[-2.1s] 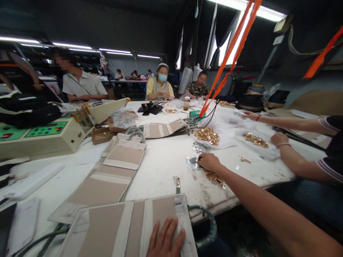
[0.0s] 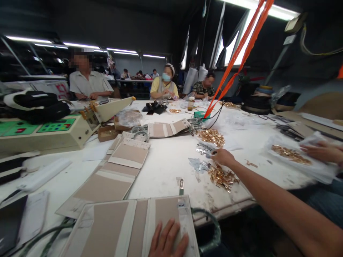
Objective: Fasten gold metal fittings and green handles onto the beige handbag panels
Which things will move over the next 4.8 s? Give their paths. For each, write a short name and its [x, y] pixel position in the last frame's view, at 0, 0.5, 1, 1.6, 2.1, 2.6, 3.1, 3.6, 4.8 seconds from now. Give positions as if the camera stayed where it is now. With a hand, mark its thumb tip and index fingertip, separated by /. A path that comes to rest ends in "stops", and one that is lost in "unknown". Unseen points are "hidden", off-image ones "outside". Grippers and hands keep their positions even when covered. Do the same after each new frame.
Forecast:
beige handbag panel with green handles: [139, 231] [140, 239] [141, 249] stops
dark-handled metal hand tool: [214, 153] [214, 156] [213, 160] [202, 225] [198, 221] [196, 220] [211, 210] [203, 220] [179, 210]

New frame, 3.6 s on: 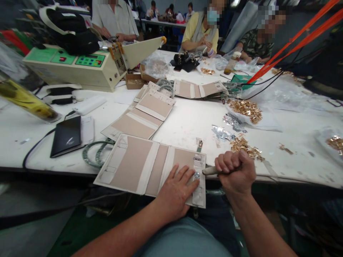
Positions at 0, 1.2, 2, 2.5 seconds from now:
beige handbag panel with green handles: [157, 170] [157, 171] [155, 174] [149, 173]
dark-handled metal hand tool: [217, 170] [199, 155] hidden hidden
left hand: [192, 202]/[200, 182] [191, 204]/[198, 182] [188, 197]/[196, 183] [164, 174]/[172, 159]
right hand: [235, 152]/[233, 168] [181, 150]/[192, 168] [235, 178]/[237, 198] unknown

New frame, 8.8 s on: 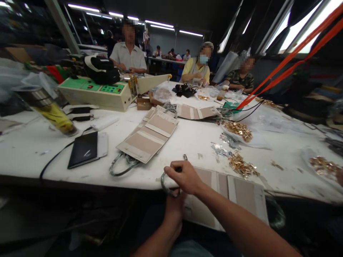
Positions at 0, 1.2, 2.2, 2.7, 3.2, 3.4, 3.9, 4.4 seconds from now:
dark-handled metal hand tool: [177, 170] [207, 176] [195, 170] [197, 176] [194, 176] [193, 175] [218, 156] [225, 151]
right hand: [165, 169]/[176, 177] [196, 167]/[201, 182] [195, 170]/[191, 171] [196, 175]/[194, 175] [194, 176]/[192, 174] [193, 175]/[192, 174] [216, 157]/[214, 158] [223, 154]/[223, 154]

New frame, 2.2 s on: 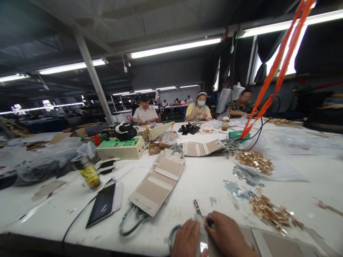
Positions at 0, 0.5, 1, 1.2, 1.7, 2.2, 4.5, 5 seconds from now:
dark-handled metal hand tool: [210, 223] [214, 232] [211, 233] [209, 232] [236, 200] [245, 192] hidden hidden
right hand: [209, 223]/[206, 226] [213, 231]/[210, 232] [211, 233]/[209, 229] [209, 231]/[208, 229] [233, 202]/[233, 204] [244, 196]/[244, 196] unknown

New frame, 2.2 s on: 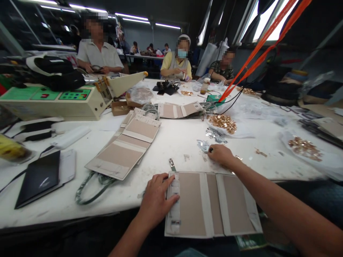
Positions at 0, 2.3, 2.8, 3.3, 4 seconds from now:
beige handbag panel with green handles: [215, 204] hidden hidden [215, 194] [217, 209]
dark-handled metal hand tool: [211, 150] hidden hidden [181, 164] [197, 169]
small silver metal plate: hidden hidden hidden [177, 171] [178, 178]

